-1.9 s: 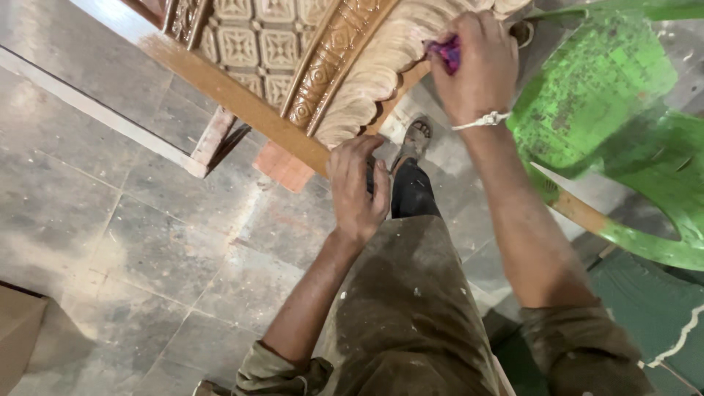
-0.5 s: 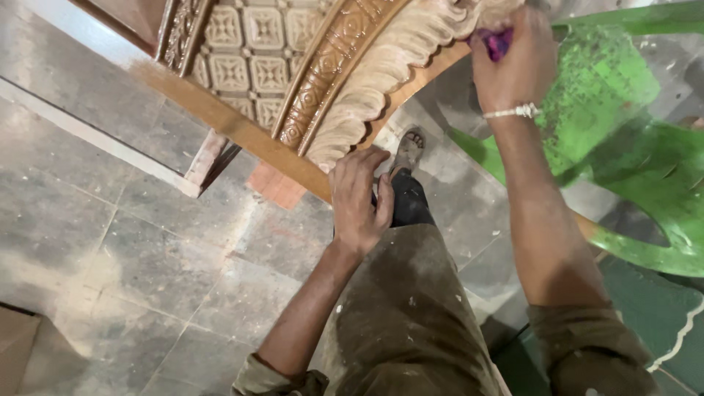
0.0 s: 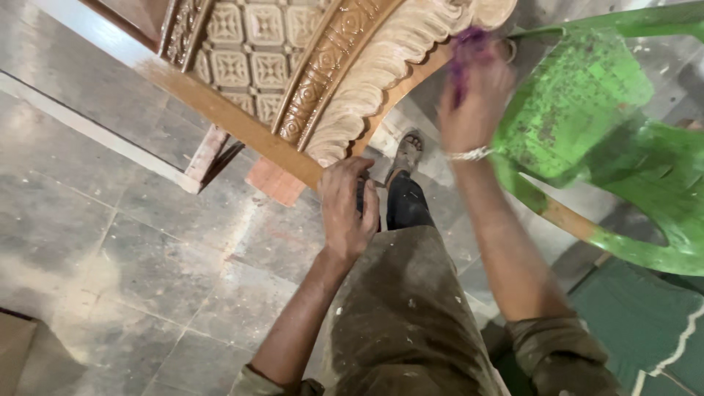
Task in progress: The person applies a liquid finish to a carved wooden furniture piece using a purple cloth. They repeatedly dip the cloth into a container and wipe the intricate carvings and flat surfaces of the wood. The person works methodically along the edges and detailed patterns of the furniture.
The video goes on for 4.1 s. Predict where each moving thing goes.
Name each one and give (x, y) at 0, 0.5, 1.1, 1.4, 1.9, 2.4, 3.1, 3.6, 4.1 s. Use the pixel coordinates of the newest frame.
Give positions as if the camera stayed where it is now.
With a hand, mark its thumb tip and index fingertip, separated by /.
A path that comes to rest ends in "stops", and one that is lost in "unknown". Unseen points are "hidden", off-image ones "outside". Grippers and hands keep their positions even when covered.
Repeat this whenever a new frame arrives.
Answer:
purple striped cloth: (468, 53) (388, 106) (383, 141) (361, 163) (472, 48) outside outside outside outside
left hand: (367, 181)/(366, 162) (336, 191)/(333, 173) (311, 194)/(305, 177) (311, 191)/(307, 176) (315, 192)/(311, 176) (304, 109)/(290, 80) (218, 53)/(181, 25) (214, 49)/(177, 12) (294, 51)/(274, 10)
right hand: (449, 78)/(455, 61) (407, 133)/(386, 116) (386, 151)/(377, 132) (360, 161)/(374, 135) (466, 66)/(484, 37) outside outside outside outside

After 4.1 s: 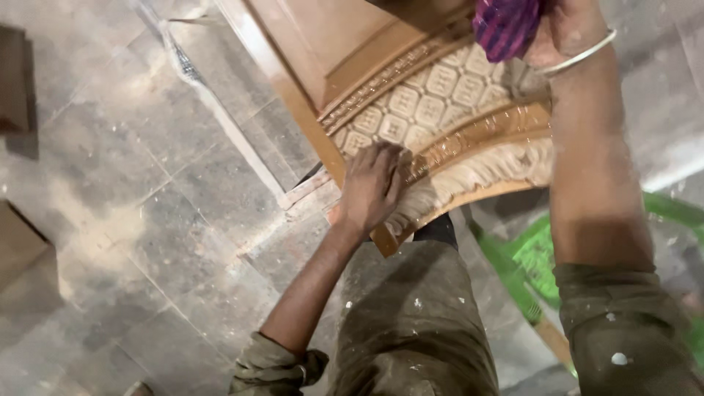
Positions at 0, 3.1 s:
purple striped cloth: (506, 25) (517, 176)
left hand: (396, 172)/(395, 149) (465, 117)/(445, 111)
right hand: outside (520, 192)/(511, 169)

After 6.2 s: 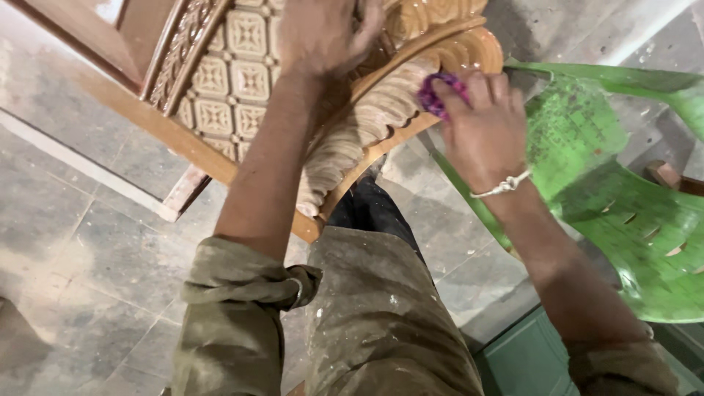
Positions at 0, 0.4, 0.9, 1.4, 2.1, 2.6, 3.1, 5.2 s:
purple striped cloth: (441, 95) (442, 84) (384, 91) (405, 76) (382, 93) (402, 85) (419, 104) (381, 84)
right hand: (441, 117)/(436, 85) (432, 102)/(424, 78) (402, 107)/(393, 89) (418, 99)/(409, 81) (393, 113)/(390, 93) (400, 108)/(395, 83) (419, 119)/(416, 91) (392, 95)/(398, 74)

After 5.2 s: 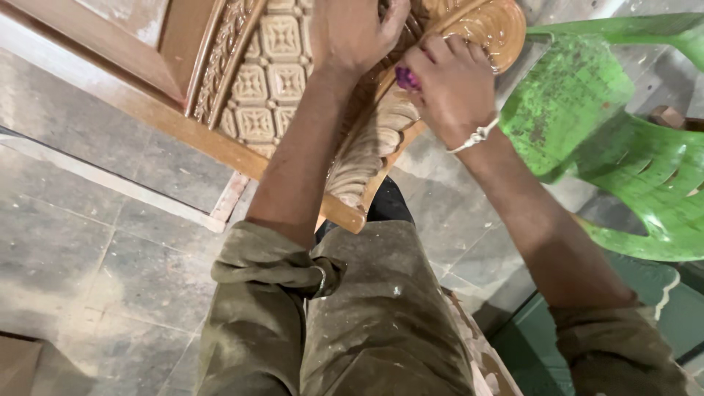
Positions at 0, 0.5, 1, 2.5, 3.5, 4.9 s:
purple striped cloth: (408, 78) (411, 74) (414, 95) (430, 114) (399, 116) (407, 101)
right hand: (419, 88)/(424, 66) (413, 97)/(406, 76) (417, 115)/(407, 88) (423, 123)/(416, 103) (378, 112)/(378, 101) (404, 100)/(404, 84)

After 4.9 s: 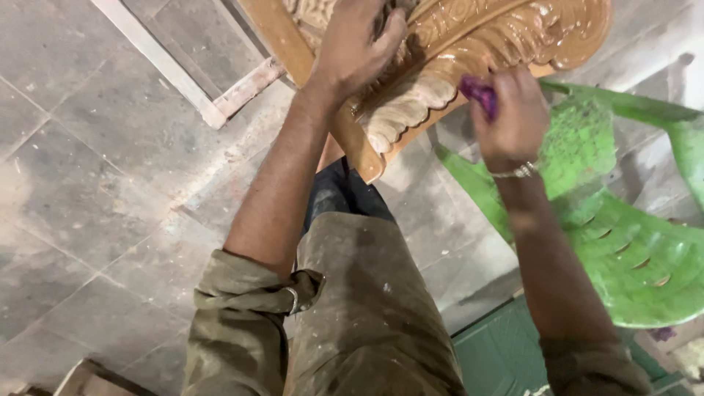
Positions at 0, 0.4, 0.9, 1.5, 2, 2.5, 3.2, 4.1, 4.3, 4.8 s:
purple striped cloth: (480, 95) (435, 69) (431, 60) (407, 71) (437, 83) (440, 58) (379, 79) (386, 122) (376, 123) (366, 102)
left hand: (400, 18)/(392, 6) (356, 55)/(360, 2) (314, 94)/(288, 49) (322, 91)/(284, 42) (318, 88)/(279, 37) (316, 85)/(279, 35) (313, 88)/(277, 40) (309, 93)/(272, 47) stops
right hand: (476, 93)/(487, 77) (434, 74)/(434, 60) (432, 68)/(443, 48) (409, 75)/(419, 64) (448, 112)/(429, 72) (458, 84)/(442, 46) (388, 100)/(366, 81) (390, 136)/(375, 115) (372, 123)/(378, 102) (365, 107)/(375, 94)

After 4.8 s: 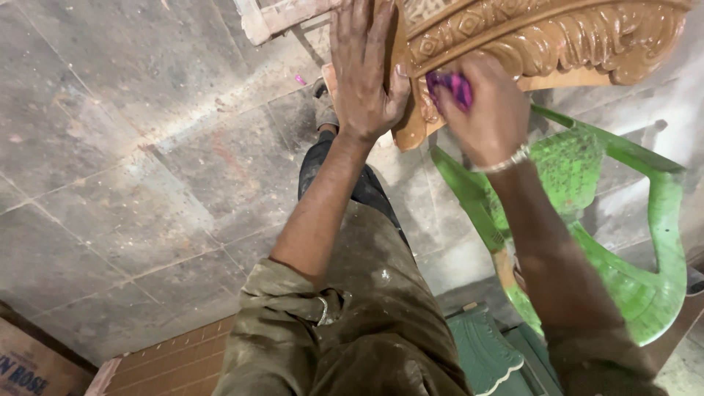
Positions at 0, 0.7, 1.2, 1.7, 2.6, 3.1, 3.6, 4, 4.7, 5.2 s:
purple striped cloth: (450, 89) (459, 111) (430, 80) (478, 92) (472, 80) (515, 89) (466, 103) (460, 85) (627, 38) (525, 71)
left hand: (402, 61)/(383, 2) (404, 61)/outside (402, 60)/(383, 0) (402, 61)/outside (405, 55)/outside (402, 53)/outside (403, 53)/outside (404, 53)/outside (406, 55)/outside (409, 49)/outside
right hand: (446, 94)/(462, 84) (447, 102)/(460, 93) (434, 88)/(442, 71) (466, 85)/(484, 67) (462, 77)/(481, 58) (496, 107)/(497, 77) (460, 121)/(461, 85) (455, 90)/(472, 72) (633, 70)/(629, 28) (499, 107)/(490, 65)

